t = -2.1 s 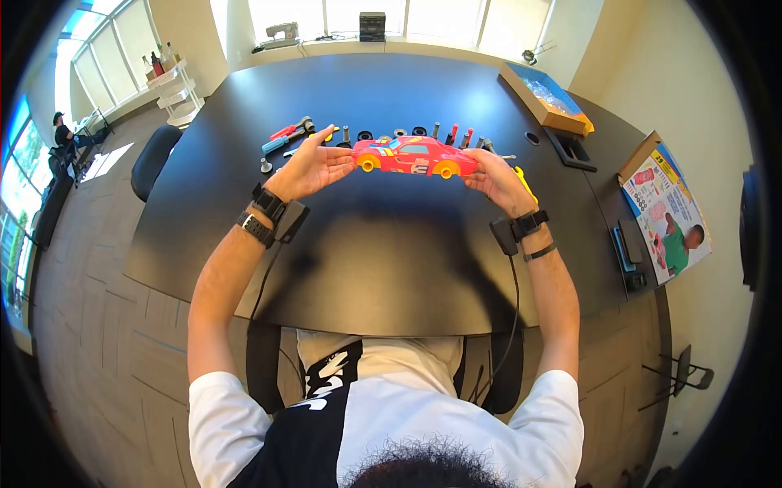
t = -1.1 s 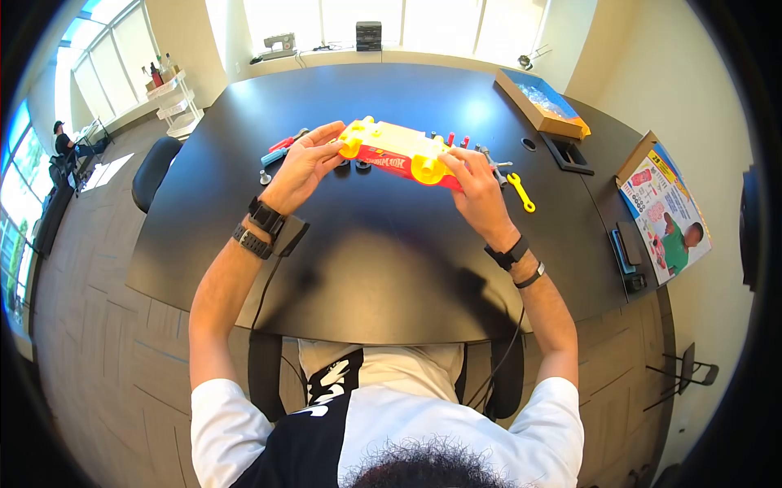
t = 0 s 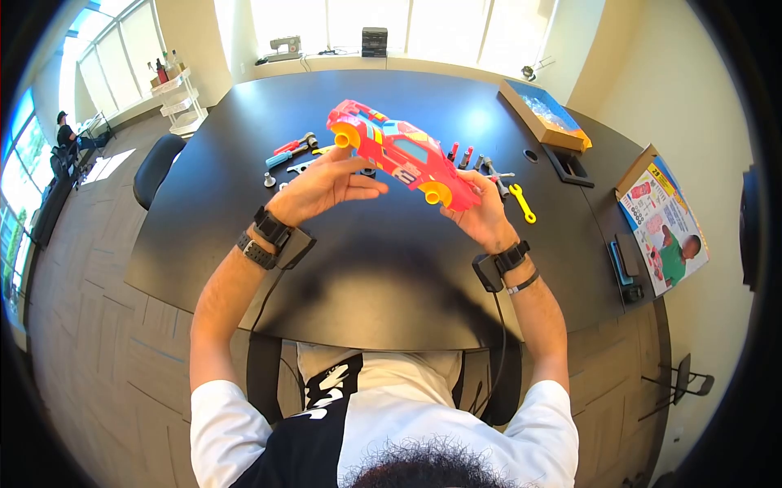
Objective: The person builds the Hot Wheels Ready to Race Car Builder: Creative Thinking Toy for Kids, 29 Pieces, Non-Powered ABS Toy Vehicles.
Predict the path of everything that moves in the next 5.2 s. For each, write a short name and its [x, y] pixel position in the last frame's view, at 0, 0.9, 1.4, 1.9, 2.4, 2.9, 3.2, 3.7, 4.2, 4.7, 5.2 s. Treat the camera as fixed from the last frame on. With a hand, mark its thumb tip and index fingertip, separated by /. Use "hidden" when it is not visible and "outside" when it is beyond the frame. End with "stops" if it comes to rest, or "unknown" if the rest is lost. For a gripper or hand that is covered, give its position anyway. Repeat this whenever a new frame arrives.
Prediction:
red toy car body: [403, 155] [381, 167] [407, 173] [400, 171] [430, 143] [429, 142] [436, 147] [434, 151] [451, 147] [449, 149] [451, 153]
black toy tire: [347, 173] [347, 173] [347, 173] [347, 173] [347, 173] [346, 173] [352, 158] [410, 171] [441, 165] [437, 169] [441, 176]
left hand: [365, 154]/[376, 145] [380, 153]/[370, 147] [376, 160]/[380, 158] [375, 144]/[378, 151] [346, 165]/[344, 158] [343, 176]/[341, 172] [350, 164]/[348, 156] [413, 189]/[416, 140] [395, 187]/[383, 181] [365, 172]/[362, 163] [372, 170]/[362, 160]
right hand: [462, 166]/[441, 168] [391, 208]/[414, 156] [436, 192]/[394, 180] [428, 167]/[409, 164] [460, 142]/[429, 137] [462, 141]/[428, 136] [466, 148]/[433, 143] [462, 155]/[429, 149] [479, 154]/[447, 151] stops

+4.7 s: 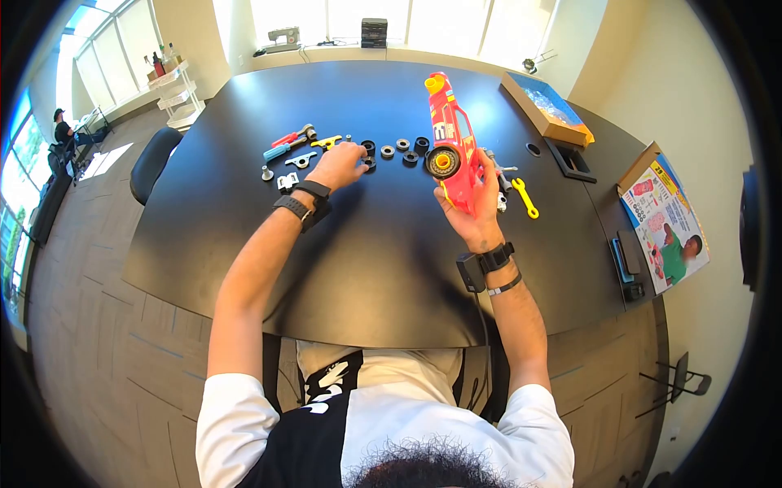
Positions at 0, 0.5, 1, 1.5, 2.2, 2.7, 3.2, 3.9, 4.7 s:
black toy tire: [442, 162] [445, 170] [442, 171] [439, 173] [438, 177] [437, 178] [433, 175] [450, 164] [446, 169]
black wheel rim ring: [369, 165] [372, 157] [430, 169] [435, 174] [434, 178] [433, 179] [429, 176] [449, 163] [445, 168]
black toy bolt: [324, 156] [324, 156] [324, 156] [324, 156] [324, 156] [324, 156] [324, 156] [328, 139] [331, 127]
left hand: [365, 165]/[362, 155] [373, 162]/[362, 153] [423, 183]/[431, 150] [422, 186]/[437, 155] [424, 189]/[443, 154] [420, 187]/[442, 154] [424, 188]/[423, 167] [385, 163]/[377, 159] [336, 121]/[337, 122]

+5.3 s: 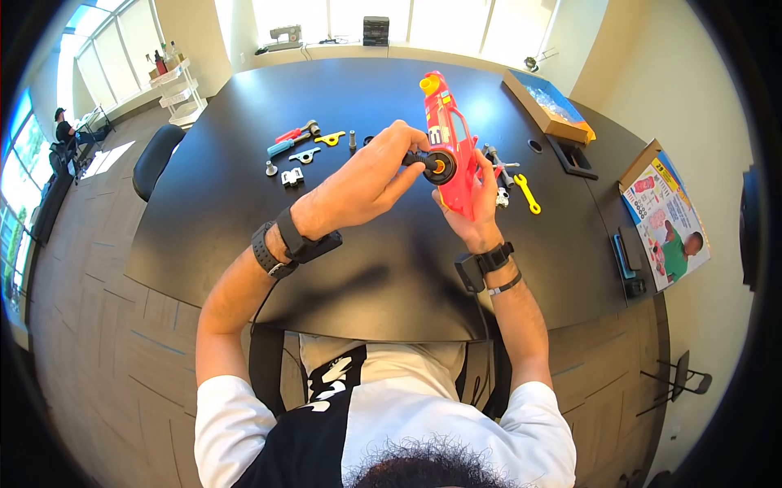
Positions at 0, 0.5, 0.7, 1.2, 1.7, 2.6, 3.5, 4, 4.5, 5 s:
red toy car body: [451, 144] [445, 145] [442, 144] [442, 145] [440, 146] [441, 147] [456, 141] [461, 140] [460, 150] [448, 162]
black toy tire: [440, 167] [436, 168] [433, 169] [432, 169] [431, 169] [431, 170] [441, 163] [451, 163] [449, 176] [436, 190]
black wheel rim ring: [439, 167] [435, 168] [434, 169] [430, 170] [429, 170] [429, 172] [439, 163] [449, 163] [448, 176] [434, 191]
black toy bolt: [419, 159] [425, 164] [425, 170] [426, 170] [425, 171] [425, 171] [436, 163] [447, 162] [446, 175] [431, 191]
black toy tire: [369, 142] [369, 142] [369, 142] [369, 142] [369, 142] [369, 142] [369, 142] [369, 142] [369, 149] [387, 102]
left hand: [420, 165]/[422, 145] [428, 171]/[431, 150] [427, 177]/[442, 148] [430, 172]/[432, 149] [414, 168]/[418, 151] [428, 172]/[423, 141] [423, 201]/[420, 160] [362, 147]/[357, 144] [363, 155]/[361, 149] [390, 108]/[381, 88]
right hand: [481, 146]/[449, 143] [476, 145]/[440, 143] [474, 148]/[436, 140] [474, 147]/[439, 144] [472, 147]/[438, 144] [474, 148]/[439, 145] [491, 144]/[455, 137] [494, 146]/[466, 141] [492, 152]/[462, 145] [480, 161]/[446, 155]

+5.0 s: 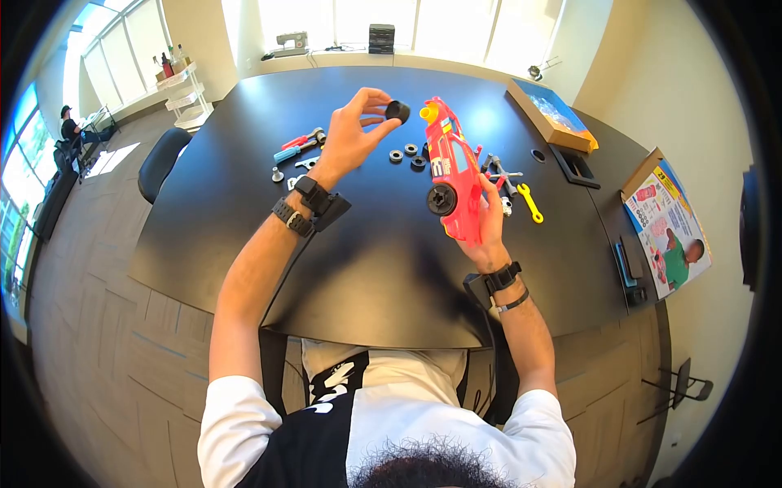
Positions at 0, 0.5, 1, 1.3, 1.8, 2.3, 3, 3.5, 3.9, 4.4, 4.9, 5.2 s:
red toy car body: [453, 171] [446, 171] [462, 160] [463, 162] [472, 165] [463, 163] [456, 165] [457, 163] [462, 160] [460, 161] [457, 165] [453, 166]
black toy tire: [441, 199] [434, 203] [451, 192] [452, 192] [461, 194] [453, 195] [450, 201] [450, 197] [456, 191] [453, 195] [450, 197] [446, 200]
black wheel rim ring: [440, 199] [433, 203] [450, 192] [451, 192] [460, 194] [452, 195] [449, 201] [449, 197] [455, 191] [452, 195] [448, 197] [445, 200]
black toy bolt: [437, 199] [430, 205] [447, 192] [448, 192] [458, 194] [450, 195] [446, 202] [446, 198] [454, 191] [450, 196] [446, 197] [443, 200]
black toy tire: [397, 112] [412, 114] [437, 102] [437, 103] [449, 105] [439, 104] [428, 106] [426, 101] [436, 100] [433, 101] [431, 110] [426, 109]
gray wheel rim ring: [396, 156] [396, 156] [396, 156] [396, 156] [386, 168] [423, 99] [427, 104] [426, 100] [433, 100] [431, 101] [430, 110] [425, 109]
gray toy bolt: [359, 145] [359, 145] [359, 145] [359, 145] [359, 145] [359, 145] [359, 145] [359, 145] [359, 145] [360, 146] [402, 85] [415, 101]
left hand: [398, 117]/[389, 98] [413, 121]/[408, 89] [399, 136]/[396, 130] [394, 156]/[400, 141] [380, 167]/[385, 161] [419, 108]/[425, 82] [417, 114]/[433, 89] [417, 115]/[426, 90] [370, 116]/[367, 102] [357, 144]/[351, 137] [388, 82]/[395, 73] [420, 102]/[412, 79]
right hand: [485, 170]/[452, 164] [478, 170]/[444, 164] [493, 164]/[466, 154] [494, 166]/[467, 157] [504, 168]/[476, 160] [496, 168]/[460, 158] [489, 170]/[451, 162] [489, 166]/[453, 158] [494, 165]/[463, 161] [494, 164]/[461, 160] [490, 167]/[458, 162] [488, 166]/[454, 163]

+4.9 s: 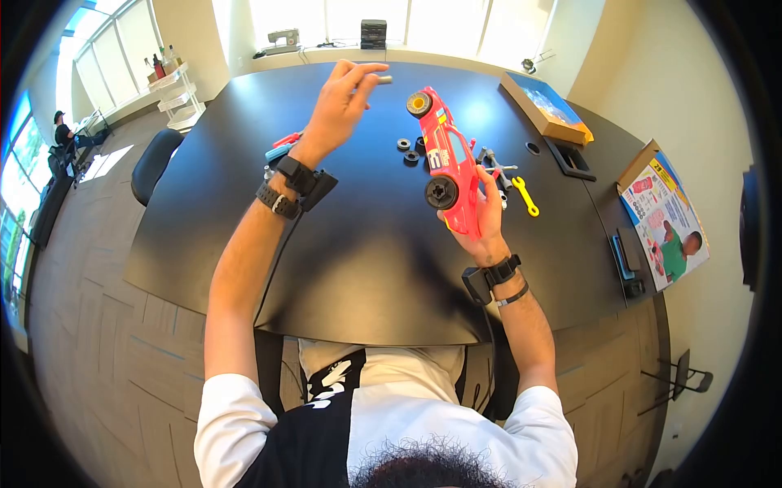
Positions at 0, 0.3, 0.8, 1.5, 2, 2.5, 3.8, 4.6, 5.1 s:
red toy car body: [448, 160] [444, 160] [440, 162] [438, 162] [438, 162] [436, 162] [448, 156] [337, 138] [340, 130]
gray toy bolt: [382, 79] [397, 96] [402, 101] [401, 104] [399, 105] [399, 107] [414, 99] hidden hidden
left hand: [375, 77]/[383, 68] [408, 96]/[400, 73] [408, 106]/[416, 76] [390, 109]/[390, 91] [401, 105]/[400, 84] [404, 109]/[405, 86] [399, 131]/[390, 141] [312, 125]/[345, 132] [311, 119]/[348, 121]
right hand: [482, 161]/[449, 157] [479, 161]/[445, 158] [475, 162]/[441, 159] [472, 161]/[438, 159] [471, 162]/[437, 157] [471, 162]/[437, 157] [481, 157]/[447, 148] [435, 160]/[435, 150] [420, 159]/[426, 141]

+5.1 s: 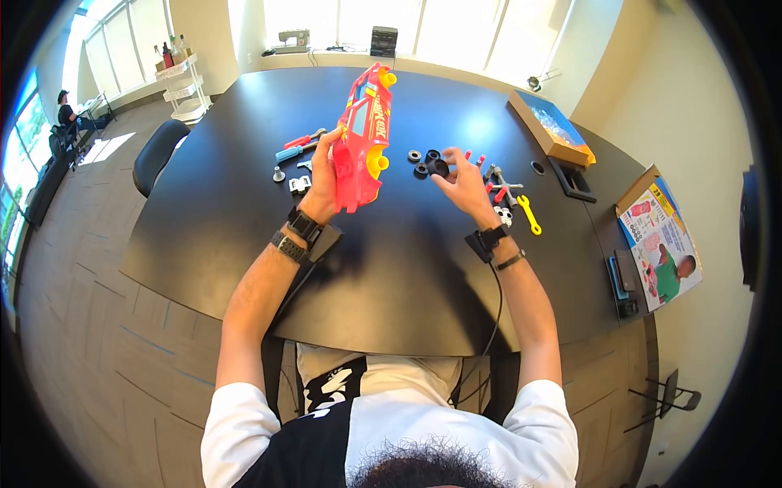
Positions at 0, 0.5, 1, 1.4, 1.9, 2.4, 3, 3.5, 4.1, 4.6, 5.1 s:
red toy car body: [363, 138] [378, 134] [369, 130] [368, 129] [364, 126] [364, 127] [366, 127] [366, 127] [358, 123] stops
black toy tire: [439, 170] [409, 162] [394, 156] [392, 155] [385, 151] [392, 154] [392, 153] [390, 153] [382, 144] [375, 137] [376, 140]
black wheel rim ring: [420, 171] [420, 171] [420, 171] [421, 177] [416, 146] [396, 155] [395, 153] [393, 154] [384, 144] [376, 137] [379, 140]
left hand: [335, 123]/[371, 130] [354, 123]/[382, 122] [343, 119]/[370, 118] [340, 116]/[369, 115] [335, 115]/[367, 113] [337, 117]/[368, 114] [337, 116]/[366, 114] [335, 116]/[367, 113] [329, 112]/[359, 110] [322, 109]/[350, 106] [324, 110]/[351, 107]
right hand: [435, 173]/[442, 155] [400, 170]/[412, 152] [429, 161]/[433, 169] [421, 177]/[424, 172] [414, 156]/[420, 133] [394, 155]/[409, 136] [391, 165]/[398, 145] [391, 166]/[395, 133] [439, 139]/[437, 138] [440, 153]/[438, 140] [461, 165]/[460, 162]

